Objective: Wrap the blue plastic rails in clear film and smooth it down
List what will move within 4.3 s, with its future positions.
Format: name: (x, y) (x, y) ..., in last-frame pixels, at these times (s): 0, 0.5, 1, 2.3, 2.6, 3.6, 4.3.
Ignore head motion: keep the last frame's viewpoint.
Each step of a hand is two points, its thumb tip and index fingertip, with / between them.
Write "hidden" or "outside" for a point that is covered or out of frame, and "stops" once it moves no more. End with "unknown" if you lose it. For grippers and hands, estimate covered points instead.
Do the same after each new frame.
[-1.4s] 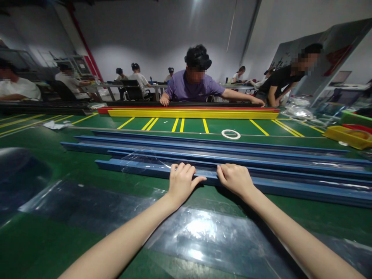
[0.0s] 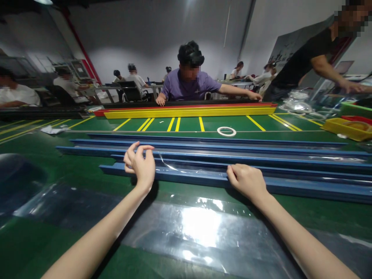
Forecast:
left hand: (148, 150)/(153, 151) (140, 150)/(140, 145) (153, 147)/(160, 147) (194, 180)/(188, 175) (194, 179)/(189, 175) (193, 180)/(189, 175) (193, 180)/(192, 173)

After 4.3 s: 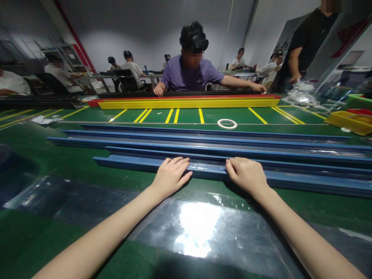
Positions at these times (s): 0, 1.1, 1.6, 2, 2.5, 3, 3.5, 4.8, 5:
blue plastic rail: (256, 174) (257, 173) (256, 173) (257, 174) (258, 178) (256, 181) (252, 180) (247, 180) (247, 181)
clear film strip: (217, 167) (217, 167) (216, 168) (218, 170) (220, 172) (219, 174) (217, 173) stops
left hand: (191, 173)/(190, 166) (190, 172)/(188, 168) (190, 173)/(187, 170) (191, 174)/(187, 170) (192, 178)/(188, 175) (192, 179)/(184, 176) (160, 175)/(154, 170) (156, 174)/(147, 173) (156, 175)/(148, 171)
right hand: (227, 161)/(232, 171) (229, 161)/(234, 170) (229, 163)/(234, 172) (230, 161)/(235, 172) (230, 166)/(238, 178) (227, 169)/(235, 178) stops

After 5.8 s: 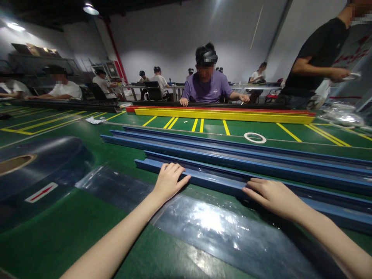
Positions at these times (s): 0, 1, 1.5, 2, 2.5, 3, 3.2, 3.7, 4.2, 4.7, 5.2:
blue plastic rail: (291, 201) (286, 204) (289, 201) (292, 203) (287, 201) (275, 198) (269, 196) (253, 191) (252, 190) (261, 196) (286, 202)
clear film strip: (249, 187) (248, 189) (250, 187) (253, 189) (250, 187) (243, 186) (240, 185) (230, 183) (230, 183) (233, 186) (241, 187)
left hand: (190, 176)/(185, 175) (190, 176)/(185, 175) (189, 176)/(185, 174) (191, 178)/(186, 176) (178, 167)/(178, 171) (141, 159)/(147, 163) (141, 160)/(148, 162) (136, 159)/(143, 160) (137, 159)/(144, 160) (135, 159)/(141, 157) (173, 162)/(176, 157)
right hand: (243, 189)/(250, 196) (203, 182)/(207, 186) (203, 182)/(208, 186) (205, 184)/(210, 188) (207, 185)/(211, 190) (187, 181)/(192, 183) (177, 178)/(184, 180) (163, 174)/(170, 176) (148, 171)/(152, 170) (161, 169)/(160, 166) (244, 183)/(241, 175)

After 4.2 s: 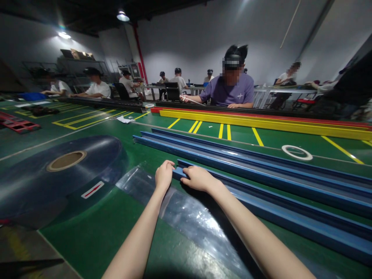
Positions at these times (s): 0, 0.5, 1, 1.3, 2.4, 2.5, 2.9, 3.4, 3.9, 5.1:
blue plastic rail: (317, 226) (332, 237) (370, 248) outside outside outside (366, 248) outside (368, 249) (284, 202)
clear film strip: (280, 209) (287, 216) (303, 221) (309, 222) (315, 223) (314, 225) (312, 221) (316, 224) (309, 224) (254, 190)
left hand: (168, 165)/(174, 166) (167, 165)/(172, 163) (211, 175)/(213, 169) (266, 199)/(258, 187) (276, 209)/(267, 190) (274, 209)/(267, 191) (257, 206)/(260, 192) (255, 205)/(257, 194) (260, 200)/(257, 190) (226, 176)/(226, 169)
right hand: (182, 179)/(184, 178) (199, 181)/(194, 176) (300, 213)/(292, 201) (368, 242)/(354, 222) outside/(361, 223) outside/(362, 224) outside/(364, 227) outside/(367, 228) (365, 235)/(365, 229) (296, 196)/(292, 182)

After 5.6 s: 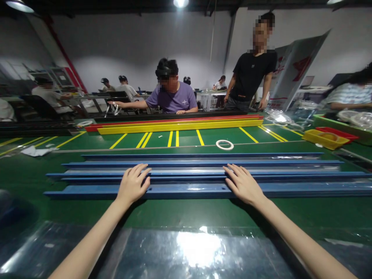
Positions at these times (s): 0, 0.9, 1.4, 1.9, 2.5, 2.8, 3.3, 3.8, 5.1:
blue plastic rail: (216, 188) (211, 176) (210, 175) (213, 174) stops
blue plastic rail: (213, 173) (209, 165) (208, 163) (212, 162) stops
blue plastic rail: (212, 160) (208, 155) (206, 154) (205, 152) (206, 152) (206, 151) (206, 148) (211, 147) (221, 192)
clear film strip: (189, 187) (186, 175) (187, 174) (189, 172) (189, 172) (189, 172) (189, 172) hidden hidden
left hand: (147, 178)/(150, 171) (145, 165)/(146, 167) (145, 165)/(147, 165) (175, 151)/(174, 147) (187, 154)/(181, 148) (187, 153)/(181, 149) (187, 154)/(180, 143) (188, 156)/(182, 139) (202, 206)/(189, 186)
right hand: (226, 180)/(223, 168) (216, 167)/(218, 164) (214, 166)/(216, 163) (212, 151)/(212, 145) (208, 152)/(209, 147) (206, 152)/(212, 149) (207, 152)/(214, 142) (220, 153)/(223, 138) (236, 202)/(238, 185)

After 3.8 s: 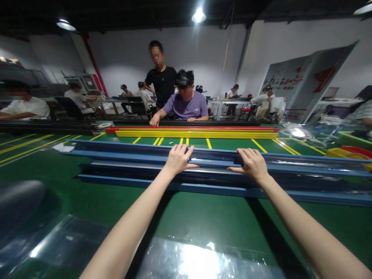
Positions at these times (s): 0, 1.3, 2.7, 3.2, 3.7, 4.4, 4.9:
blue plastic rail: (223, 159) (231, 207) (178, 205) (136, 201) (109, 201) (100, 200) (99, 201)
left hand: (199, 166)/(194, 148) (211, 219)/(197, 196) (152, 198)/(158, 192) (177, 198)/(177, 194) (148, 193)/(153, 190) (178, 201)/(178, 194) (186, 202)/(185, 198)
right hand: (231, 165)/(235, 150) (246, 219)/(249, 201) (226, 222)/(231, 199) (192, 218)/(198, 198) (236, 211)/(242, 214) (215, 204)/(219, 211) (216, 205)/(219, 209)

